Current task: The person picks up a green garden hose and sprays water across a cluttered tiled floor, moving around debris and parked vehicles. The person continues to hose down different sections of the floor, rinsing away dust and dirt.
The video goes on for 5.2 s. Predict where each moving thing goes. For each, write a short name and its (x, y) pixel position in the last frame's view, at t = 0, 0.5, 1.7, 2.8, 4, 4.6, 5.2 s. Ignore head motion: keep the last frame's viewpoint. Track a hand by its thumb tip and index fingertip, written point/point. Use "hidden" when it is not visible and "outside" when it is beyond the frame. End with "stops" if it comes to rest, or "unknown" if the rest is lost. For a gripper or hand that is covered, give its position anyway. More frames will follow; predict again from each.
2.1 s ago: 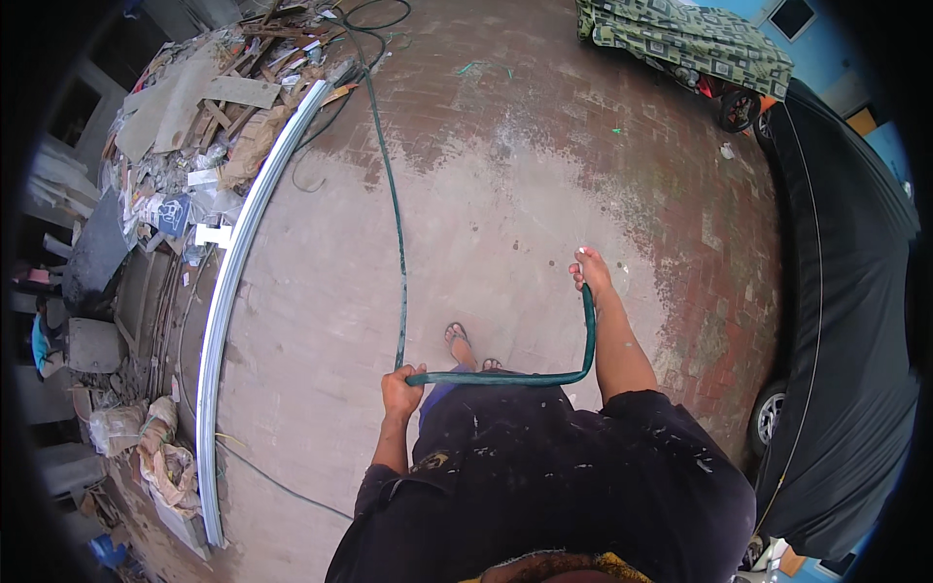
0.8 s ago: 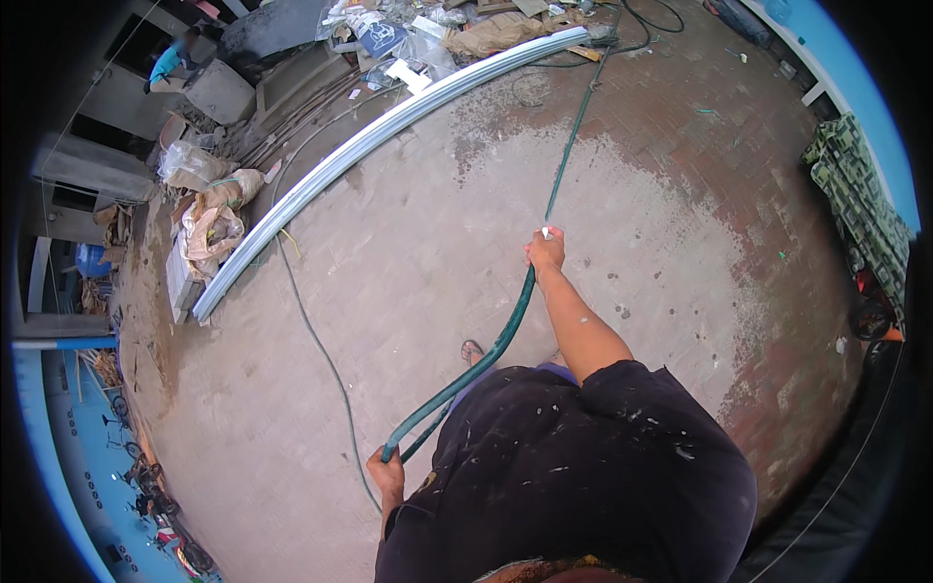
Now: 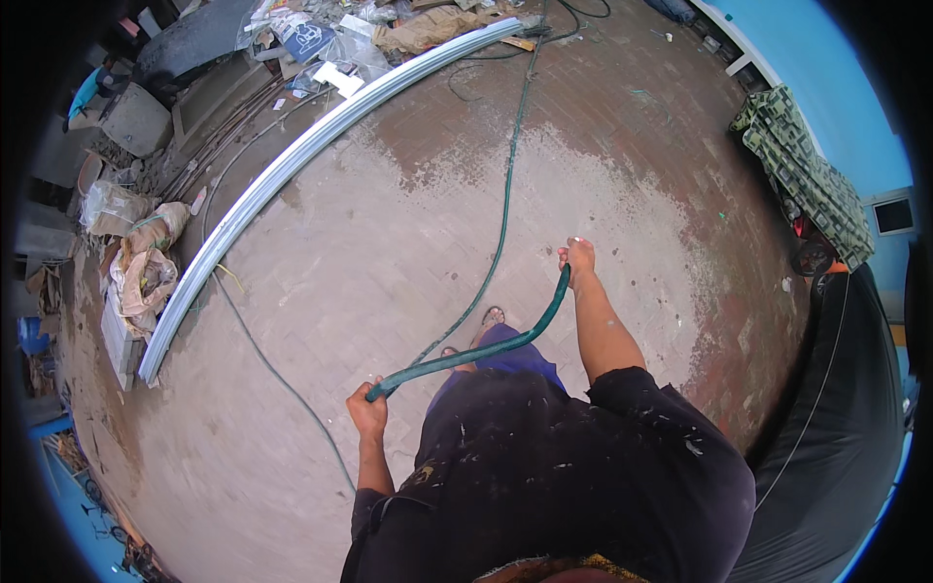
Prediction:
green garden hose: (488, 351) (516, 339) (543, 324) (492, 385) (476, 470) (468, 482) (459, 481)
left hand: (379, 378)/(376, 400) (410, 343)/(399, 363) (453, 280)/(436, 288) (417, 315)/(396, 319) (449, 385)/(437, 380) (464, 408)/(443, 400) (457, 414)/(437, 406)
right hand: (570, 239)/(573, 238) (624, 293)/(630, 295) (646, 370)/(646, 378) (635, 400)/(637, 402) (530, 540)/(528, 540) (526, 531)/(523, 529) (520, 518)/(518, 515)

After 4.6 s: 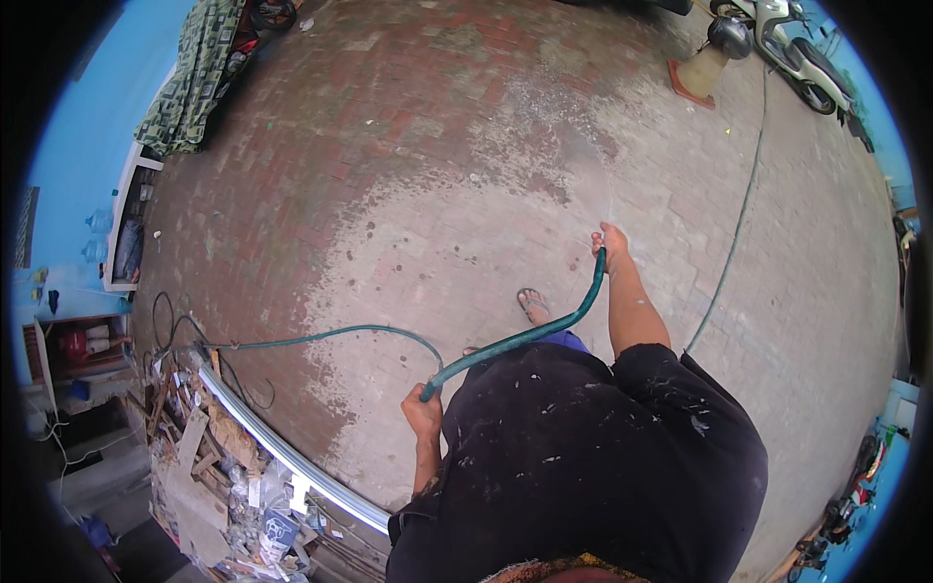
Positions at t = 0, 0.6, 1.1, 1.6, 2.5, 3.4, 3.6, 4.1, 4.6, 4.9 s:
green garden hose: (531, 335) (535, 342) (574, 303) (581, 311) (584, 307) (568, 319) (558, 325) (542, 341) (545, 373) (552, 398)
left hand: (433, 379)/(432, 399) (440, 384)/(439, 404) (466, 335)/(460, 349) (475, 314)/(467, 327) (471, 318)/(465, 329) (467, 348)/(464, 369) (466, 382)/(470, 403) (489, 428)/(500, 446) (512, 464)/(528, 474) (532, 484)/(548, 490)
right hand: (600, 223)/(601, 225) (589, 233)/(588, 235) (671, 230)/(671, 230) (679, 252)/(678, 252) (687, 244)/(687, 245) (596, 204)/(597, 203) (554, 202)/(555, 200) (541, 204)/(545, 202) (463, 254)/(463, 248) (440, 313)/(438, 307)

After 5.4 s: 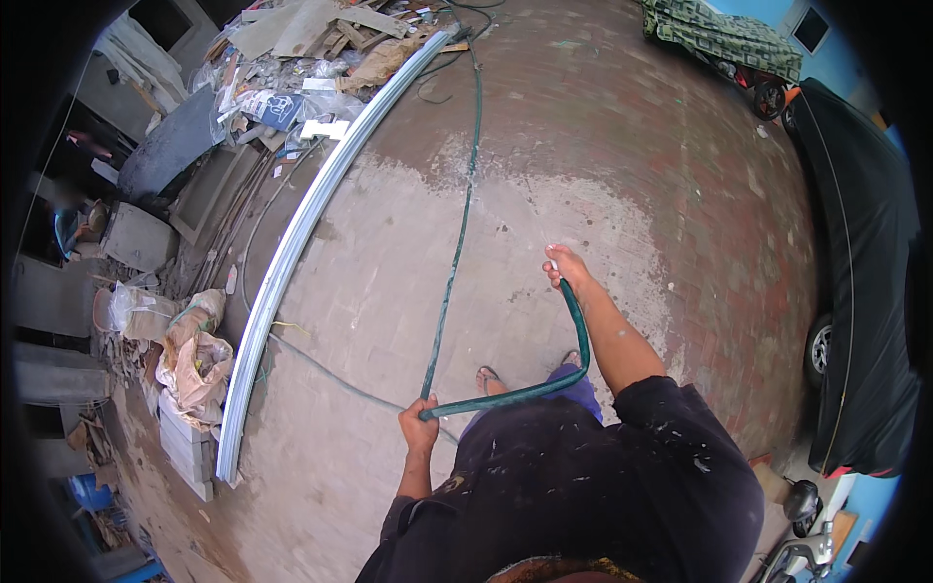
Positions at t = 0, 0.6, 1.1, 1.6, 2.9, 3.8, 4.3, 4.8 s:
green garden hose: (532, 392) (581, 426) (599, 476) (510, 506) (451, 534) (480, 493) (475, 511) (468, 541)
left hand: (433, 395)/(429, 414) (480, 407)/(470, 423) (497, 471)/(489, 486) (453, 559)/(462, 566) (385, 565)/(390, 576) (388, 508)/(387, 521) (380, 505)/(374, 514) (380, 518)/(372, 526)
right hand: (546, 251)/(548, 248) (625, 298)/(625, 295) (648, 337)/(647, 333) (513, 356)/(517, 348) (438, 416)/(443, 407) (552, 380)/(554, 377) (591, 445)/(592, 445) (573, 480)/(577, 476)

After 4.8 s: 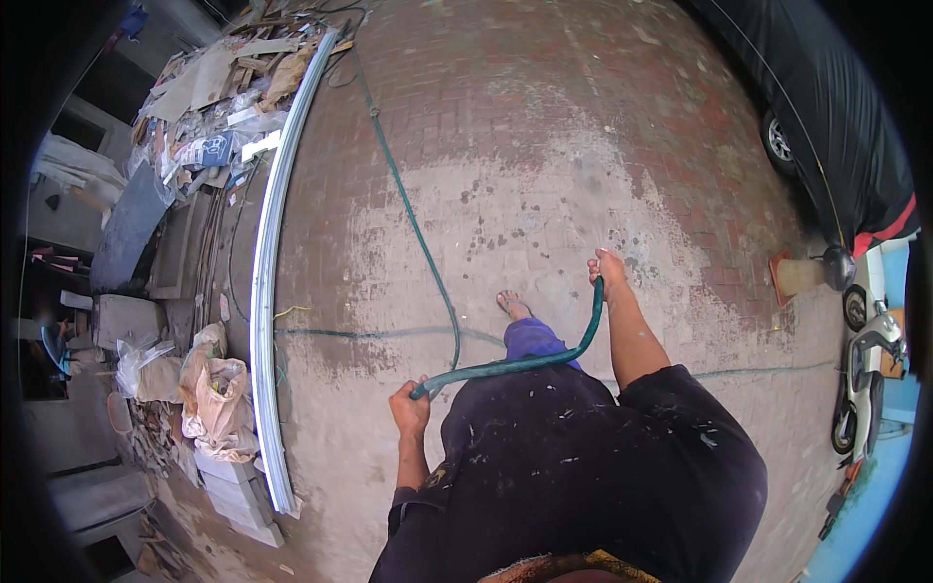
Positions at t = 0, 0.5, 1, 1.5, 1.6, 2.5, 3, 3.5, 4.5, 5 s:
green garden hose: (531, 363) (538, 394) (563, 397) (609, 414) (616, 417) (591, 449) (586, 477) (606, 496) (695, 523) (678, 569)
left hand: (424, 378)/(420, 397) (444, 428)/(444, 445) (460, 426)/(454, 443) (519, 427)/(507, 443) (529, 430)/(518, 446) (518, 500)/(520, 518) (523, 535)/(531, 545) (524, 547)/(527, 555) (640, 569)/(637, 575) outside
right hand: (596, 250)/(598, 249) (537, 268)/(539, 264) (631, 286)/(632, 283) (691, 341)/(692, 340) (696, 352)/(696, 352) (613, 322)/(614, 317) (564, 349)/(563, 346) (661, 357)/(662, 353) (737, 406)/(735, 401) (699, 481)/(701, 470)

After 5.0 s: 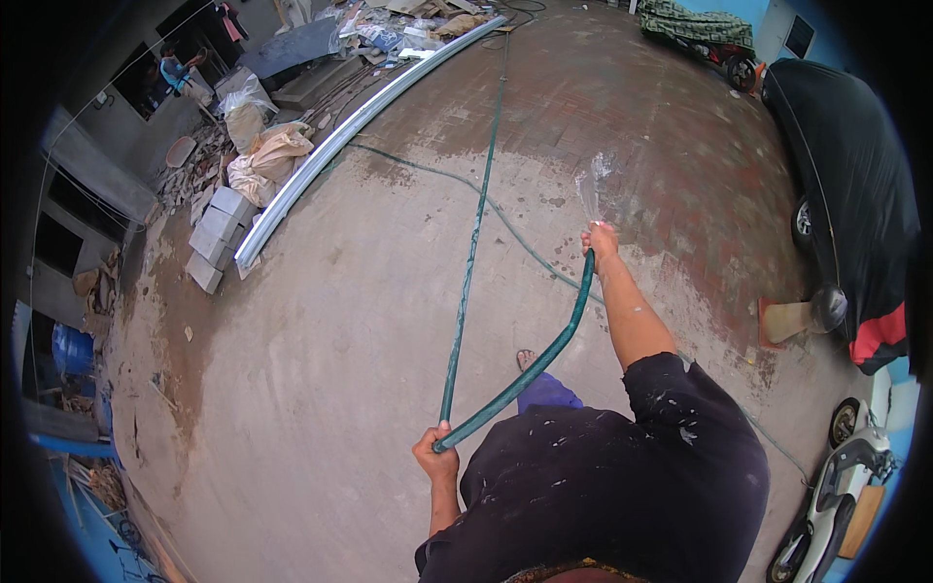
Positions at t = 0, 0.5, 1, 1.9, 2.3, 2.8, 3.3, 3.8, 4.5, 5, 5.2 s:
green garden hose: (536, 367) (380, 562) (416, 478) (530, 355) (520, 359) (436, 380) (389, 412) (388, 418) (384, 394) (401, 392) (413, 401)
left hand: (445, 421)/(447, 443) outside (401, 570)/outside (457, 436)/(458, 457) (437, 429)/(439, 451) (376, 460)/(383, 478) (376, 500)/(386, 514) (388, 505)/(401, 518) (376, 491)/(381, 500) (371, 482)/(376, 492) (371, 484)/(377, 497)
right hand: (589, 223)/(594, 224) (362, 405)/(371, 398) (399, 325)/(408, 320) (517, 214)/(519, 213) (460, 233)/(462, 231) (392, 255)/(396, 250) (327, 296)/(330, 292) (306, 322)/(309, 316) (355, 252)/(364, 245) (397, 251)/(404, 245) (397, 270)/(402, 265)

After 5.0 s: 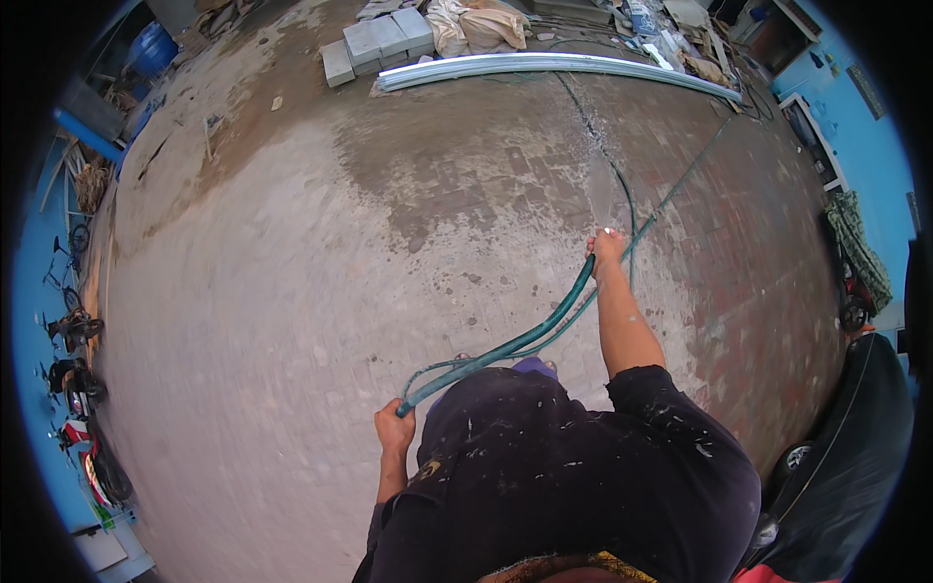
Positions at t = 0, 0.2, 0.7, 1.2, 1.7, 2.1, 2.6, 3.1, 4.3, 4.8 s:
green garden hose: (510, 347) (514, 363) (535, 383) (559, 408) (556, 458) (542, 484) (525, 498) (472, 550) outside outside
left hand: (409, 402)/(405, 413) (408, 403)/(403, 418) (419, 391)/(410, 404) (452, 389)/(440, 393) (468, 417)/(448, 423) (475, 427)/(452, 430) (452, 426)/(440, 425) (423, 456)/(411, 451) (491, 566)/(484, 559) (521, 580)/(517, 574)
right hand: (596, 228)/(602, 228) (582, 241)/(586, 240) (625, 278)/(628, 274) (677, 358)/(677, 357) (670, 369)/(669, 366) (658, 439)/(658, 438) (614, 537)/(612, 538) outside outside outside

